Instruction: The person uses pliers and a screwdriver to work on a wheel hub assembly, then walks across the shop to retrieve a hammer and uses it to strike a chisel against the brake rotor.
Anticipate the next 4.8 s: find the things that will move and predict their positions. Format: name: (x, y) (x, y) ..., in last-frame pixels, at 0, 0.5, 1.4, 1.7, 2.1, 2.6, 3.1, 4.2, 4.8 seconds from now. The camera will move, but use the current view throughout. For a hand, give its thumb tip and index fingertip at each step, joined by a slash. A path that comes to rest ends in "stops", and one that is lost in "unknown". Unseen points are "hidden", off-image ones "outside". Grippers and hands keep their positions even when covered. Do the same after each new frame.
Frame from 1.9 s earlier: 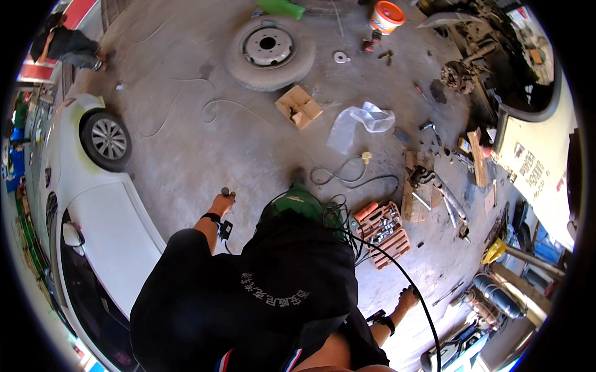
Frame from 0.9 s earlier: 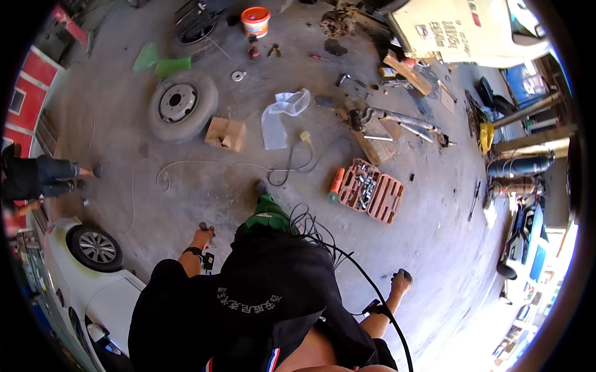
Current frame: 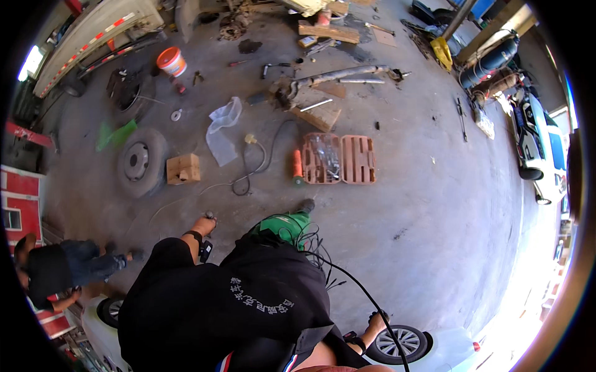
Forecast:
steel chisel: (210, 218) (267, 173) (337, 213) (354, 192) (398, 123) (421, 131) (419, 98) (426, 53) (418, 34)
left hand: (213, 218)/(209, 222) (278, 174)/(268, 176) (346, 212)/(341, 222) (359, 192)/(353, 200) (403, 121)/(396, 127) (426, 128)/(424, 138) (422, 96)/(423, 102) (427, 54)/(430, 56) (439, 35)/(441, 36)
right hand: (380, 307)/(374, 310) (402, 316)/(399, 317) (486, 215)/(483, 217) (492, 192)/(489, 194) (497, 179)/(496, 182) (495, 106)/(494, 108) (479, 63)/(478, 66) (409, 13)/(408, 14) (373, 36)/(371, 36)

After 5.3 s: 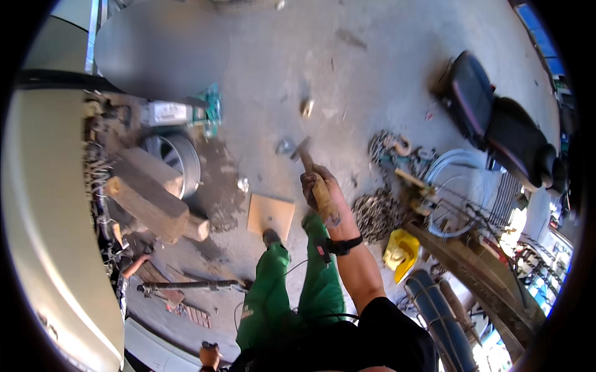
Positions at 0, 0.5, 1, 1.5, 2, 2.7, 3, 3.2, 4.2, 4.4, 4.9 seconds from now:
wooden-handled hammer: (312, 172) hidden (516, 153) (490, 15) outside hidden hidden hidden outside outside outside
steel chisel: (208, 347) (200, 261) (225, 82) (275, 6) outside outside outside outside outside outside outside
left hand: (215, 345)/(214, 346) (206, 209)/(206, 211) (230, 77)/(224, 92) (289, 0)/(294, 11) outside outside outside outside outside outside outside

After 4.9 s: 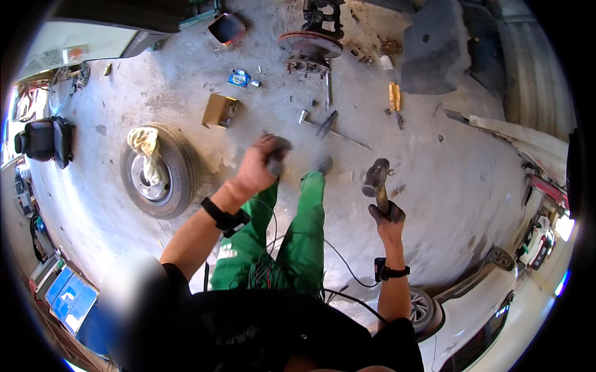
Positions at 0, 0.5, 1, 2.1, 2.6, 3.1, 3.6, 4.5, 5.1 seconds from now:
wooden-handled hammer: (380, 191) (371, 121) (377, 115) (368, 114) (372, 113) (379, 120) (386, 135) (385, 131) (379, 130)
steel chisel: (276, 160) (334, 109) (339, 89) (337, 73) (338, 73) (338, 73) (341, 73) (339, 71) (346, 79)
left hand: (282, 152)/(285, 148) (346, 114)/(340, 107) (348, 89)/(343, 86) (343, 69)/(337, 70) (342, 67)/(337, 68) (344, 69)/(338, 70) (345, 68)/(340, 70) (344, 66)/(338, 69) (351, 75)/(345, 74)
right hand: (373, 206)/(379, 211) (362, 129)/(368, 124) (368, 120)/(370, 118) (357, 121)/(368, 116) (363, 117)/(369, 119) (376, 118)/(378, 119) (384, 124)/(388, 124) (389, 124)/(389, 121) (371, 128)/(376, 129)

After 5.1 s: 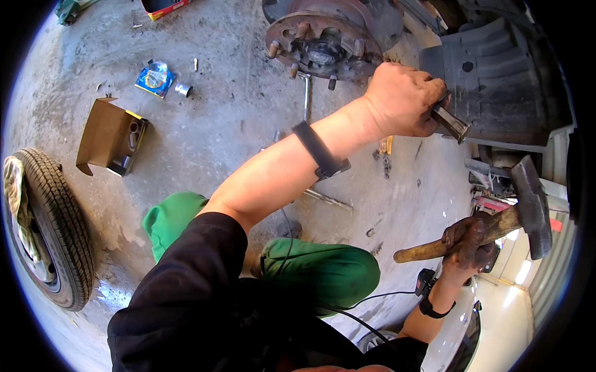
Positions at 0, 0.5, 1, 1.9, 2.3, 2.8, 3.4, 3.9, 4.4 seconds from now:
wooden-handled hammer: (494, 226) (492, 219) (482, 216) (437, 184) (470, 234) (458, 230) (468, 223) (476, 194) (505, 177)
steel chisel: (424, 104) (414, 94) (408, 95) (403, 97) (402, 109) (401, 117) (418, 86) (419, 77) (418, 72)
left hand: (437, 100)/(430, 95) (428, 90)/(421, 86) (415, 98)/(416, 88) (415, 105)/(417, 95) (407, 111)/(406, 101) (408, 121)/(406, 111) (437, 85)/(428, 82) (437, 74)/(428, 71) (431, 71)/(426, 62)
right hand: (477, 222)/(472, 218) (491, 219)/(482, 213) (466, 216)/(456, 216) (443, 193)/(433, 202) (461, 214)/(449, 211) (448, 216)/(441, 218) (445, 211)/(448, 209) (460, 191)/(458, 196) (488, 169)/(478, 185)

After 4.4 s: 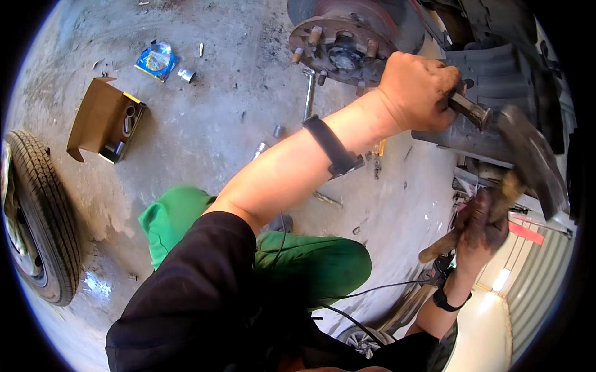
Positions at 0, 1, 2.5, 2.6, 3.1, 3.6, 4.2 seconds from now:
wooden-handled hammer: (501, 197) (493, 197) (509, 263) (482, 229) (504, 267) stops
steel chisel: (440, 93) (434, 108) (449, 111) (444, 103) (444, 112) stops
left hand: (451, 94)/(449, 85) (442, 109)/(443, 99) (451, 113)/(455, 104) (447, 116)/(453, 106) (443, 115)/(450, 106) (441, 121)/(445, 110) (440, 114)/(443, 104)
right hand: (488, 188)/(476, 201) (472, 199)/(476, 197) (536, 287)/(528, 266) (496, 231)/(491, 226) (520, 273)/(515, 263) (532, 270)/(523, 267) (521, 266)/(518, 268)

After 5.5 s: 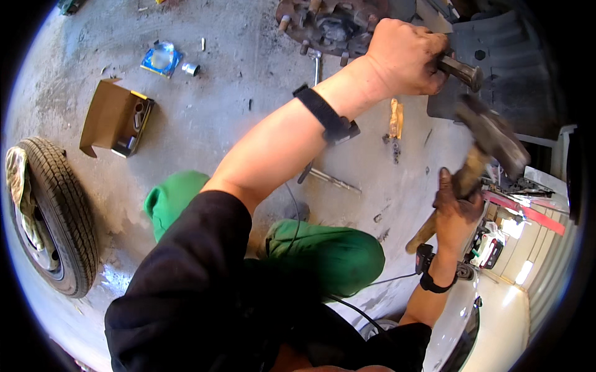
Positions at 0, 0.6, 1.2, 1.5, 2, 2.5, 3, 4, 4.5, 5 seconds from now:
wooden-handled hammer: (468, 174) (479, 198) (360, 165) (350, 158) stops
steel chisel: (428, 58) (431, 75) (342, 102) (331, 111) (253, 47) (251, 49) (252, 49) (315, 99) (358, 153) (358, 152)
left hand: (433, 66)/(436, 53) (434, 80)/(437, 68) (364, 108)/(354, 106) (345, 120)/(337, 112) (283, 15)/(268, 43) (264, 8)/(252, 38) (262, 1)/(251, 27) (329, 87)/(330, 93) (330, 82)/(329, 73) (345, 129)/(332, 115)
right hand: (448, 183)/(459, 178) (451, 182)/(454, 192) (357, 174)/(364, 177) (351, 157)/(358, 156) (338, 27)/(318, 31) (319, 24)/(320, 30) (364, 50)/(360, 49) (320, 136)/(313, 138) (354, 155)/(360, 159) (354, 159)/(360, 159)

